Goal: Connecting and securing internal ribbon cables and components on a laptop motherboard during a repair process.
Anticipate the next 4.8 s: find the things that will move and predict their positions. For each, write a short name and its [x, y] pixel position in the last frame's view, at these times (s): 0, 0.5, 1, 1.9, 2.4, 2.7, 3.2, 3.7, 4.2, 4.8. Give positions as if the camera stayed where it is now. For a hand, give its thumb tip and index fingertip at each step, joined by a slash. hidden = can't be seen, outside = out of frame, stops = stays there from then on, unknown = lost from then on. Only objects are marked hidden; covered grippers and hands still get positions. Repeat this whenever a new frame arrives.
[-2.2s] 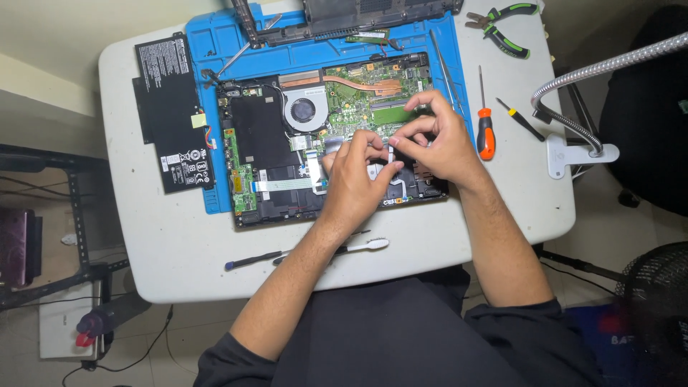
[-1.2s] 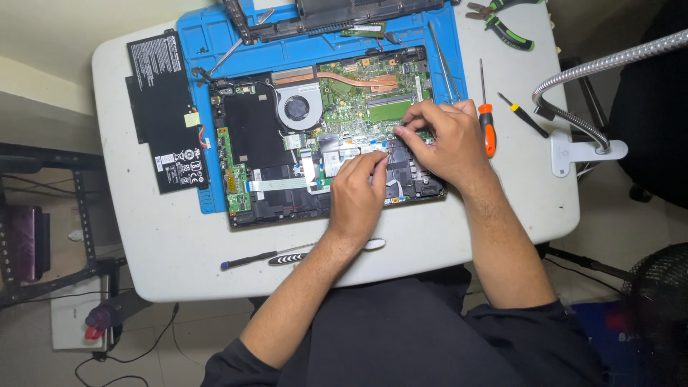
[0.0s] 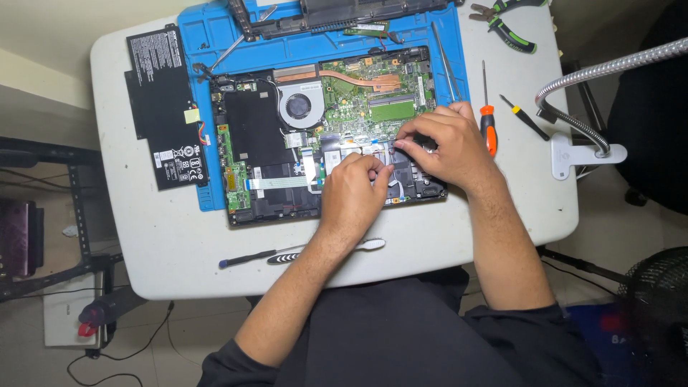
left hand: [388, 170]/[381, 174] [385, 170]/[384, 174] [382, 169]/[385, 177] [385, 156]/[377, 151] [379, 150]/[358, 136] stops
right hand: [398, 141]/[401, 137] [398, 142]/[399, 135] [392, 140]/[392, 132] [391, 145]/[401, 118] [403, 126]/[409, 122] [397, 131]/[399, 129] [398, 131]/[399, 130] [398, 132]/[399, 130] [398, 133]/[399, 131] [390, 138]/[394, 134]

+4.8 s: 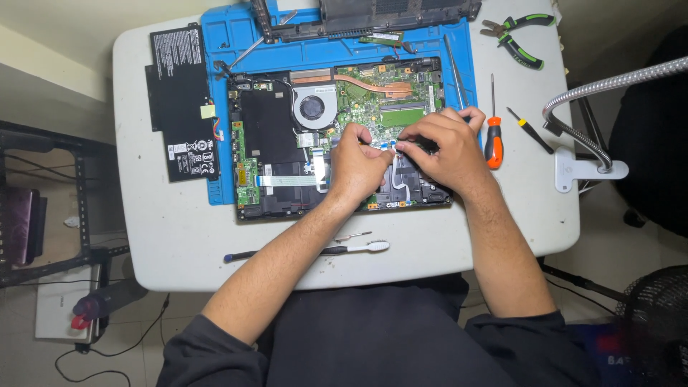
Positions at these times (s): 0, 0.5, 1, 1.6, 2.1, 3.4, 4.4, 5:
left hand: [388, 153]/[371, 141] [389, 153]/[371, 141] [380, 167]/[371, 163] [352, 172]/[353, 164] [388, 139]/[382, 130] [334, 189]/[336, 180] [371, 161]/[362, 151] [365, 159]/[352, 143]
right hand: [399, 143]/[402, 138] [393, 146]/[395, 138] [394, 143]/[394, 141] [394, 144]/[395, 138] [397, 144]/[405, 135] [366, 157]/[370, 157] [376, 152]/[377, 150] [373, 147]/[372, 140]

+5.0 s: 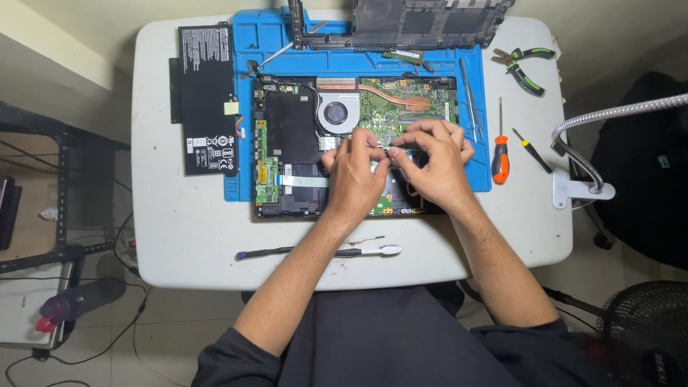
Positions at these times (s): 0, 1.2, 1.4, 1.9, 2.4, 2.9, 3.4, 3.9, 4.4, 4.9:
left hand: [386, 165]/[377, 149] [381, 165]/[378, 146] [383, 167]/[382, 149] [390, 161]/[391, 155] [384, 164]/[385, 159] [386, 167]/[386, 165] [383, 154]/[376, 149] [382, 177]/[379, 172] [379, 155]/[377, 155] [383, 149]/[385, 148]
right hand: [396, 154]/[395, 148] [388, 161]/[391, 155] [390, 158]/[394, 155] [397, 152]/[400, 151] [401, 141]/[402, 138] [397, 158]/[395, 144] [390, 167]/[393, 155] [393, 166]/[393, 155] [390, 165]/[391, 154] [386, 160]/[392, 157]

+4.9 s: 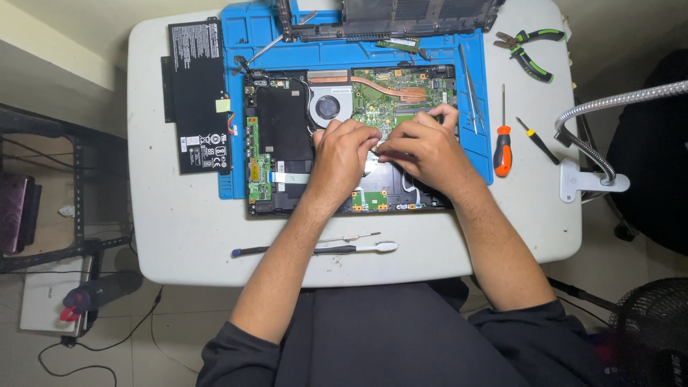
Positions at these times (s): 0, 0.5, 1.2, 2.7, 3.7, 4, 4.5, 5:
left hand: [376, 142]/[379, 141] [360, 145]/[364, 139] [369, 136]/[371, 132] [374, 156]/[374, 148] [371, 147]/[371, 127] [371, 141]/[364, 124] [370, 142]/[357, 123] [362, 140]/[364, 137]

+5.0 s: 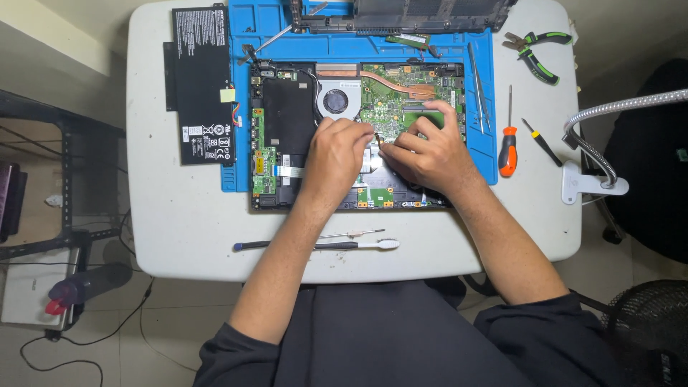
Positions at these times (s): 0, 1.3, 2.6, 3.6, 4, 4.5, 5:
left hand: [370, 136]/[372, 133] [376, 143]/[378, 135] [384, 153]/[381, 140] [375, 143]/[379, 142] [373, 144]/[378, 141] [379, 141]/[380, 137] [372, 148]/[379, 141]
right hand: [382, 144]/[389, 149] [385, 136]/[384, 130] [386, 135]/[387, 129] stops

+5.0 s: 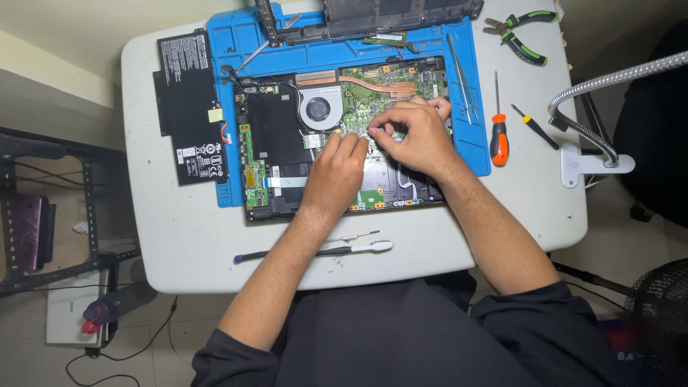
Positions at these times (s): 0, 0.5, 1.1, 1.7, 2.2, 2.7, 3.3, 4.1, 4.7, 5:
left hand: [358, 151]/[365, 143] [362, 145]/[365, 141] [364, 144]/[363, 139] [355, 136]/[354, 134] [338, 152]/[337, 152] [330, 175]/[331, 172] [344, 185]/[345, 181] [327, 202]/[328, 199] [316, 200]/[317, 197] [300, 199]/[300, 197]

